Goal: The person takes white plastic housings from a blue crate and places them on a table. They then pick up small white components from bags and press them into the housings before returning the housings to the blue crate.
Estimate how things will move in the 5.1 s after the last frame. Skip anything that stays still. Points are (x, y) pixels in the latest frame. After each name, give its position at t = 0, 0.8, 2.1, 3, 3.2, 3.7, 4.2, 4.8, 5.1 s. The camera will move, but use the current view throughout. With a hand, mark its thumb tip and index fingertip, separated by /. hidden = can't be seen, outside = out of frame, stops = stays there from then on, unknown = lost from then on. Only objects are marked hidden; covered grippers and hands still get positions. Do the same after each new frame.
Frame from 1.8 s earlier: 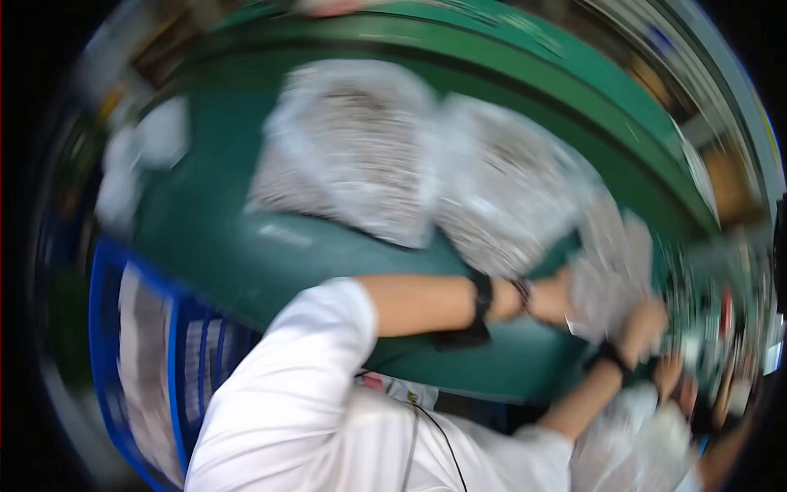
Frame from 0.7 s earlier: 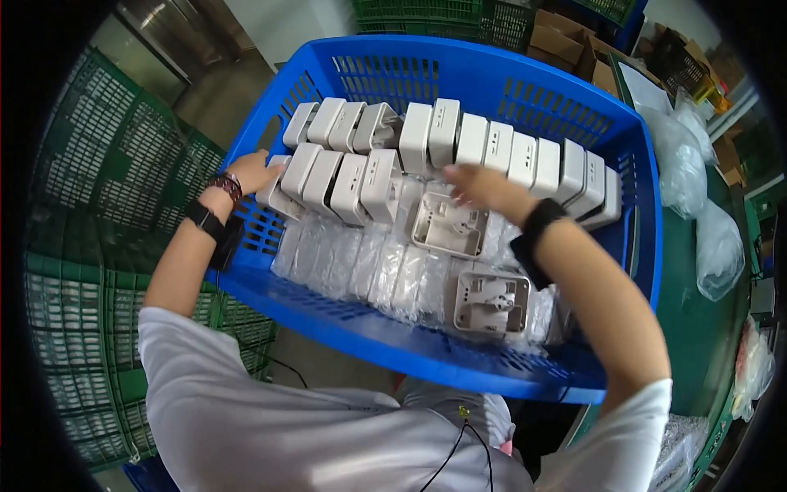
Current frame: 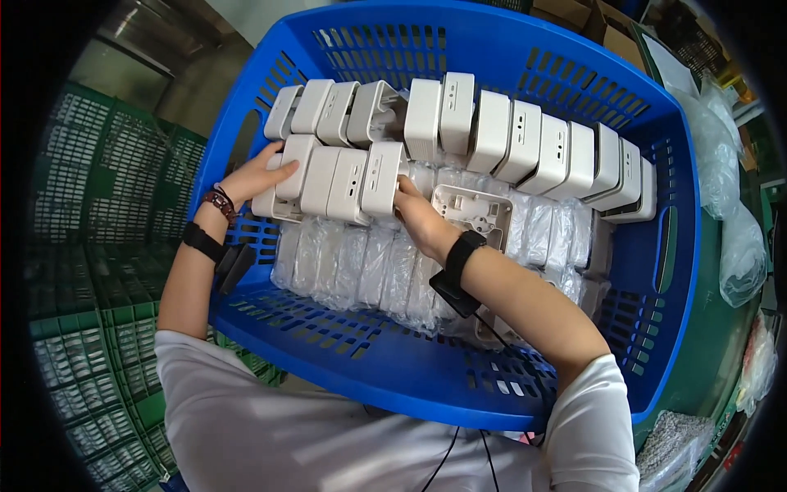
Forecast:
white plastic housing: (268, 187) hidden outside outside outside outside outside (634, 482) (634, 482)
white plastic housing: (295, 169) hidden outside outside outside outside outside outside outside
white plastic housing: (320, 180) (640, 143) outside outside outside outside outside outside outside
white plastic housing: (349, 184) (728, 259) outside outside outside outside outside stops
white plastic housing: (385, 180) (762, 264) outside outside stops
left hand: (298, 169)/(291, 150) (230, 44)/outside outside outside outside outside outside (642, 458)/(663, 455) outside
right hand: (389, 182)/(384, 173) (701, 277)/(748, 169) outside outside outside outside outside outside outside

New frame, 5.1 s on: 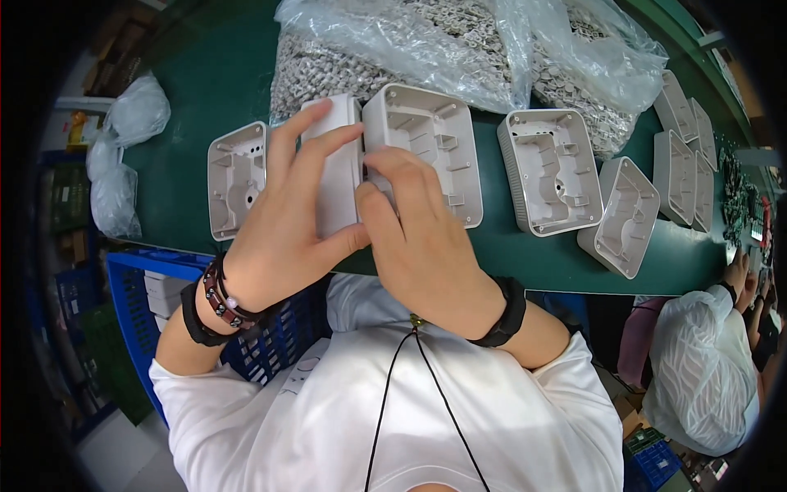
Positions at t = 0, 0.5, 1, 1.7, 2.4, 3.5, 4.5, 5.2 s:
white plastic housing: (239, 181) (239, 181) (239, 181) (235, 187) (245, 164) stops
white plastic housing: (334, 166) (324, 143) (324, 143) (312, 179) (317, 157) stops
white plastic housing: (425, 154) (421, 162) (426, 173) (410, 174) stops
white plastic housing: (621, 216) (621, 216) (612, 200) (595, 188) (605, 194) stops
handful of small white plastic components: hidden hidden hidden hidden (403, 2) (543, 226) (405, 196) (479, 189)
handful of white plastic buttons: hidden hidden hidden hidden hidden hidden (561, 9) (654, 32)
left hand: (354, 217)/(361, 132) (353, 201)/(391, 140) (383, 227)/(381, 192) (235, 172)/(229, 117) (239, 90)/(239, 70) (534, 156)/(572, 177) (409, 109)/(406, 158) (483, 95)/(486, 146)
right hand: (382, 221)/(364, 184) (477, 221)/(481, 182) (568, 241)/(593, 204) (552, 256)/(580, 192) (414, 14)/(408, 7) (526, 238)/(539, 188) (553, 3)/(558, 1) (661, 18)/(646, 17)

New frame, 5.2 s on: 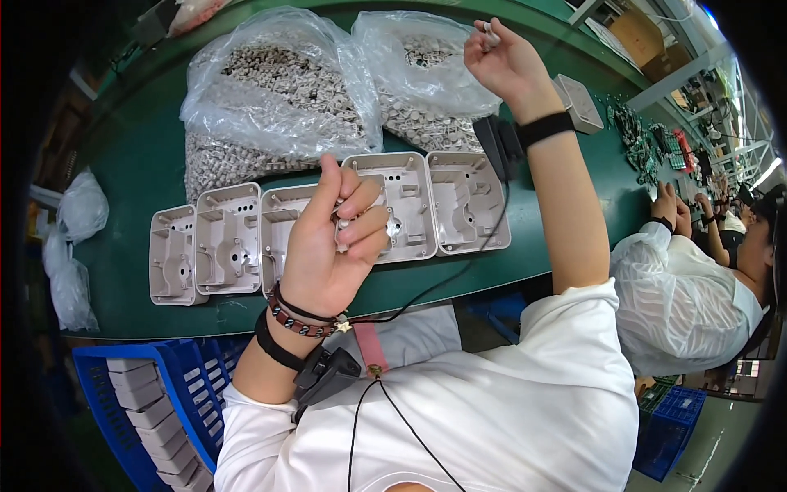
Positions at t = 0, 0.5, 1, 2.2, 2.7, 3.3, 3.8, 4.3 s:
handful of small white plastic components: (341, 228) (402, 233) (408, 220) hidden hidden hidden (339, 229) (309, 212)
handful of white plastic buttons: (489, 37) (469, 214) (517, 199) (469, 149) (476, 162) (442, 163) (388, 167) (371, 191)
left hand: (327, 154)/(335, 192) (444, 215)/(444, 189) (452, 199)/(437, 209) (449, 284)/(432, 262) (448, 284)/(431, 263) (419, 183)/(405, 172) (383, 209)/(375, 185) (366, 210)/(354, 198)
right hand: (494, 21)/(480, 27) (464, 172)/(437, 210) (516, 161)/(502, 193) (464, 181)/(457, 173) (479, 191)/(454, 188) (439, 171)/(421, 141) (371, 162)/(347, 165) (379, 221)/(363, 172)

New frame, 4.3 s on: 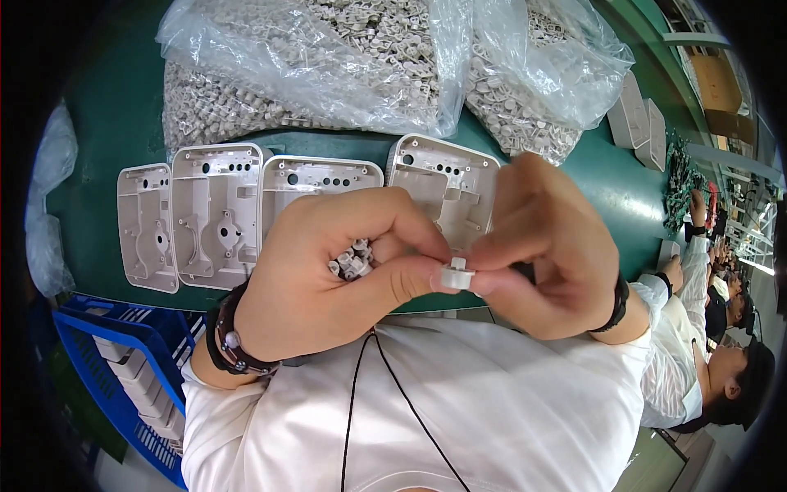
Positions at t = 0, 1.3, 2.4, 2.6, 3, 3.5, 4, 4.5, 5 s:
handful of small white plastic components: (352, 261) hidden (259, 287) (262, 267) (231, 265) (194, 261) (188, 254) (181, 247) (175, 239)
handful of white plastic buttons: (456, 276) hidden (370, 232) (341, 220) (302, 240) (218, 201) hidden hidden hidden
left hand: (438, 285)/(424, 259) (378, 283)/(394, 231) (347, 267)/(349, 203) (314, 240)/(313, 197) (277, 238)/(262, 221) (250, 218)/(242, 194) (275, 239)/(252, 209) (291, 254)/(262, 223) (205, 173)/(191, 150)
right hand: (452, 313)/(455, 249) (462, 176)/(423, 171) (345, 210)/(295, 125) (296, 136)/(277, 138) (279, 207)/(280, 214) (232, 221)/(239, 194) (319, 176)/(302, 169) (319, 181)/(319, 167) (320, 142)/(280, 139)

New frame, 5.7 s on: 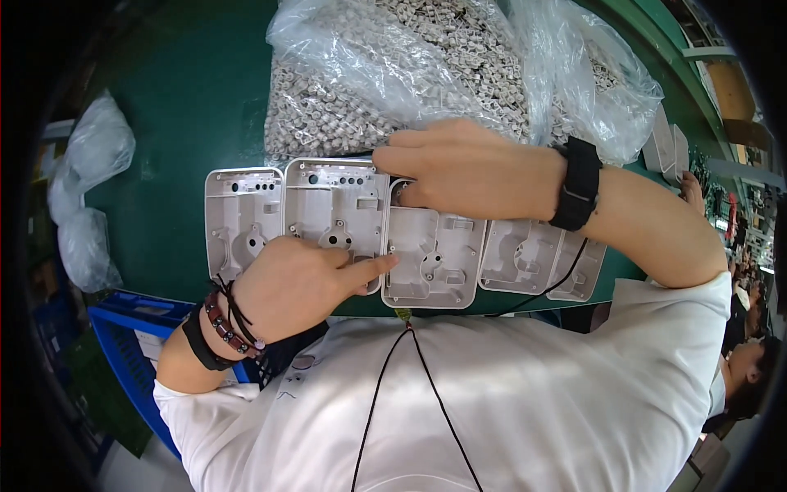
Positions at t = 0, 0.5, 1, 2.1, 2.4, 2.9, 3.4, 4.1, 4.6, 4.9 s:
handful of small white plastic components: hidden hidden hidden (298, 256) (294, 246) (288, 229) (243, 201) (226, 212) (216, 221) (210, 225)
handful of white plastic buttons: hidden hidden hidden hidden hidden (385, 167) (315, 176) (274, 176) (243, 178) (227, 179)
left hand: (358, 289)/(382, 263) (350, 304)/(387, 265) (351, 307)/(389, 265) (341, 235)/(335, 226) (349, 252)/(351, 244) (335, 223)/(334, 179) (299, 188)/(303, 166) (285, 253)/(291, 226) (273, 226)/(269, 191) (255, 206)/(229, 169)
right hand: (423, 201)/(413, 196) (426, 204)/(425, 200) (425, 203)/(421, 197) (446, 192)/(419, 181) (468, 207)/(433, 200) (382, 184)/(340, 129) (330, 190)/(294, 153) (309, 169)/(297, 151) (291, 168)/(275, 158) (187, 64)/(186, 134)

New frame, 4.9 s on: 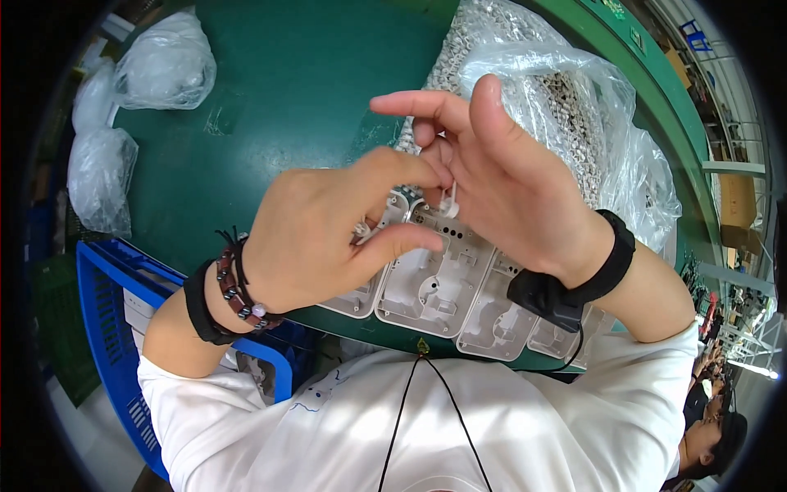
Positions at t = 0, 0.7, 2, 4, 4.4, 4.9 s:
handful of small white plastic components: (362, 230) (258, 120) hidden hidden hidden (580, 336)
handful of white plastic buttons: (449, 203) (372, 97) hidden hidden hidden hidden
left hand: (427, 233)/(420, 185) (314, 66)/(330, 58) (296, 215)/(275, 209) (623, 321)/(613, 332) (582, 391)/(581, 372) (595, 347)/(569, 337)
right hand: (488, 71)/(376, 117) (389, 126)/(386, 115) (495, 230)/(481, 222) (597, 371)/(611, 359) (578, 383)/(591, 374) (603, 313)/(611, 309)

